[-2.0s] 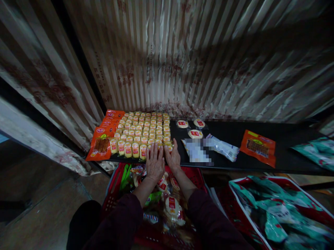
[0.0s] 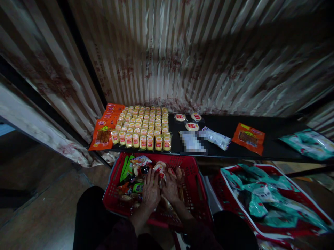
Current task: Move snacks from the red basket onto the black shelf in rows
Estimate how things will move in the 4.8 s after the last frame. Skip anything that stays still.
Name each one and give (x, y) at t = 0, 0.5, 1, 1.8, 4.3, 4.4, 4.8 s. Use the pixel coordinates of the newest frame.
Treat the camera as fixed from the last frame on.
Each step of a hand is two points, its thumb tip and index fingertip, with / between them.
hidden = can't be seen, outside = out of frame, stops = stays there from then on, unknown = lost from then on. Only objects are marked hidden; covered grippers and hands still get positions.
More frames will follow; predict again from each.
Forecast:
green snack packet: (138, 187) (147, 189) (159, 189) (159, 189) hidden hidden (166, 194)
left hand: (156, 186)/(159, 175) (134, 179)/(133, 173) (143, 182)/(141, 176) (145, 182)/(145, 179) unknown
right hand: (163, 179)/(163, 172) (168, 188)/(165, 180) (186, 193)/(181, 188) (188, 192)/(183, 188) (193, 190)/(190, 191) (193, 192)/(189, 190) unknown

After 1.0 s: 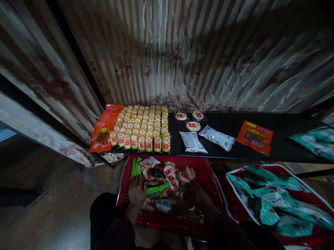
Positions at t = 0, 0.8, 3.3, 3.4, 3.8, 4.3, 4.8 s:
green snack packet: (158, 189) (158, 189) hidden hidden (166, 195) (160, 193) (151, 187)
right hand: (187, 194)/(182, 188) (188, 193)/(184, 189) (194, 192)/(191, 192) (194, 193)/(190, 191) unknown

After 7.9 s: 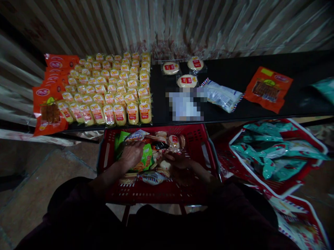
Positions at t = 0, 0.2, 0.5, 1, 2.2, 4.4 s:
round rice cracker pack with red label: hidden hidden (169, 149) (165, 152) (155, 146) (166, 140)
green snack packet: (144, 158) (144, 160) (146, 162) (148, 165) stops
left hand: (142, 151)/(146, 147) (156, 171)/(161, 168) (153, 173)/(157, 167) (157, 160)/(157, 150) (155, 148)/(154, 144) (159, 140)/(160, 136)

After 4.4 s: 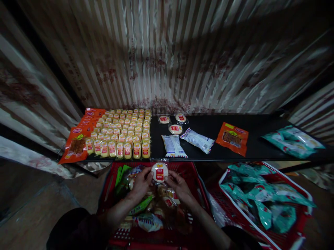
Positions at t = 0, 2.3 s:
round rice cracker pack with red label: (160, 172) (161, 119)
left hand: (154, 172)/(156, 169) (160, 123)/(157, 120)
right hand: (165, 176)/(163, 172) (161, 122)/(163, 123)

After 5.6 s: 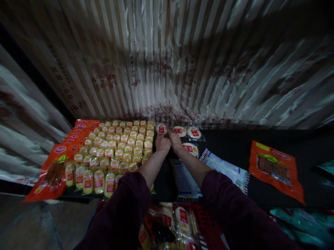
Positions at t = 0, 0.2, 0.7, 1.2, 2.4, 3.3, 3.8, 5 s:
white snack bag with striped ends: (185, 181) (185, 181) (185, 181) (186, 175) (203, 212) (232, 224) (209, 222) (209, 245)
left hand: (165, 139)/(168, 138) (167, 142)/(170, 142) (170, 173)/(176, 171) (172, 190)/(177, 180) (136, 230)/(135, 215) (137, 227)/(141, 221) (145, 232)/(148, 223) (138, 229)/(137, 211)
right hand: (165, 137)/(162, 133) (169, 142)/(163, 140) (174, 174)/(167, 169) (176, 184)/(169, 176) (188, 232)/(177, 215) (204, 228)/(194, 216) (191, 224)/(184, 211) (169, 232)/(163, 232)

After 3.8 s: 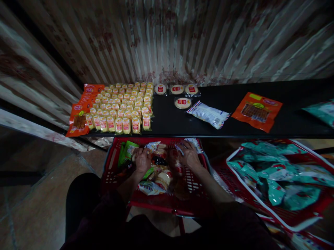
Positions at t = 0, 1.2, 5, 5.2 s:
white snack bag with striped ends: (191, 146) (187, 155) stops
left hand: (147, 155)/(150, 151) (143, 155)/(142, 147) (164, 166)/(164, 164) (161, 163)/(161, 165)
right hand: (179, 150)/(176, 145) (164, 156)/(160, 157) (168, 161)/(164, 159) (167, 159)/(164, 155)

